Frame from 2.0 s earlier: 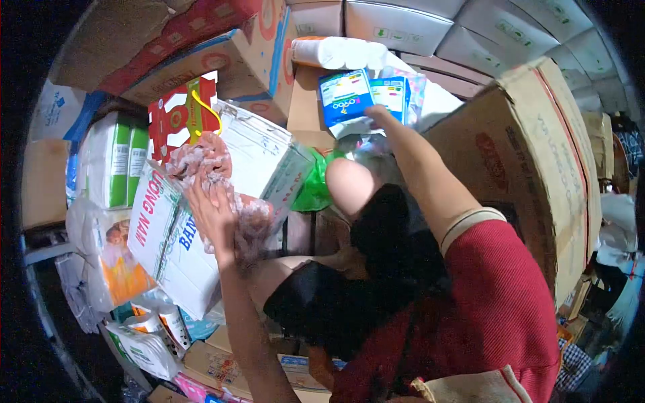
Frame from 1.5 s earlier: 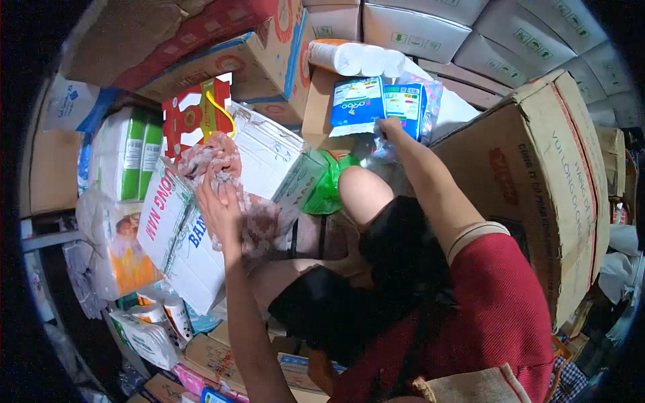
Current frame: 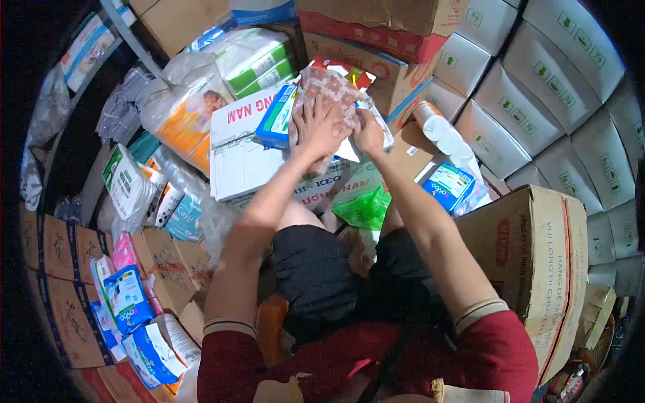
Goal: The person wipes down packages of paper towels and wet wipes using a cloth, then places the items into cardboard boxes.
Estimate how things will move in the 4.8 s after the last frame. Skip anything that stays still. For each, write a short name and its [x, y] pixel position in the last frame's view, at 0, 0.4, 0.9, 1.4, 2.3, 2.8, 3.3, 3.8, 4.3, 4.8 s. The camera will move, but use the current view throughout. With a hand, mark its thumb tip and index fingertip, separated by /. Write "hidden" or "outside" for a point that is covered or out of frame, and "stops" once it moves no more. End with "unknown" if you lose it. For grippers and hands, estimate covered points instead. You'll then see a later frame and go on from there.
pink patterned cloth: [324, 106] [292, 96] [294, 95] [328, 84] [257, 130] [255, 131] [246, 130] [334, 84] [289, 107] [335, 94]
blue wet wipes pack: [297, 121] [317, 123] [316, 126] [314, 123] [314, 118] [348, 65] [300, 126] [305, 125] [316, 116] [308, 123]
left hand: [344, 124]/[334, 102] [291, 105]/[284, 89] [303, 110]/[299, 94] [315, 93]/[313, 75] [250, 140]/[241, 128] [248, 140]/[237, 128] [234, 134]/[229, 134] [280, 90]/[279, 91] [264, 123]/[272, 129] [266, 121]/[273, 129]
right hand: [358, 122]/[359, 111] [355, 124]/[353, 108] [355, 124]/[356, 112] [355, 122]/[354, 111] [362, 92]/[360, 85] [264, 72]/[267, 70] [301, 117]/[297, 103] [327, 62]/[329, 58] [272, 125]/[271, 106] [323, 92]/[328, 80]

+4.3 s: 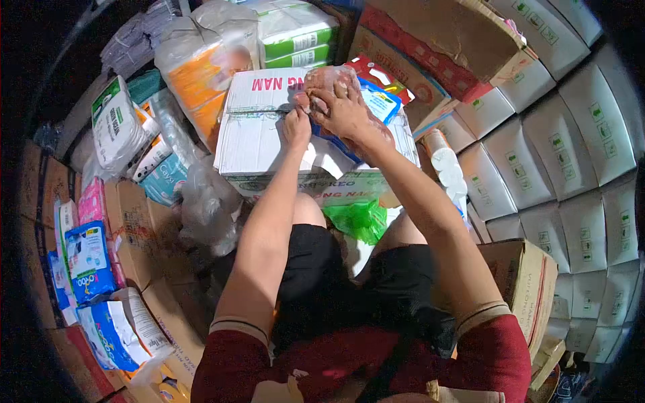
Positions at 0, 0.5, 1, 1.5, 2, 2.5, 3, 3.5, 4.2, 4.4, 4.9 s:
pink patterned cloth: [338, 99] [382, 102] [361, 131] [334, 114] [397, 120] [342, 91] [394, 110] [379, 139] [330, 100] [348, 84] [362, 108]
blue wet wipes pack: [353, 116] [342, 120] [342, 117] [354, 117] [345, 118] [346, 120] [346, 118] [348, 114] [344, 120] stops
left hand: [299, 104]/[302, 113] [302, 103]/[304, 114] [304, 102]/[303, 106] [302, 107]/[300, 115] [302, 103]/[303, 113] [301, 103]/[301, 115] [303, 102]/[302, 114] [304, 103]/[302, 112] [282, 108]/[288, 103] [289, 108]/[296, 112] [291, 108]/[297, 114]
right hand: [314, 110]/[317, 90] [372, 96]/[379, 85] [366, 145]/[361, 121] [327, 135]/[322, 110] [392, 135]/[398, 100] [328, 79]/[330, 68] [384, 95]/[392, 79] [374, 145]/[395, 125] [301, 100]/[302, 92] [334, 72]/[332, 69] [360, 113]/[356, 101]

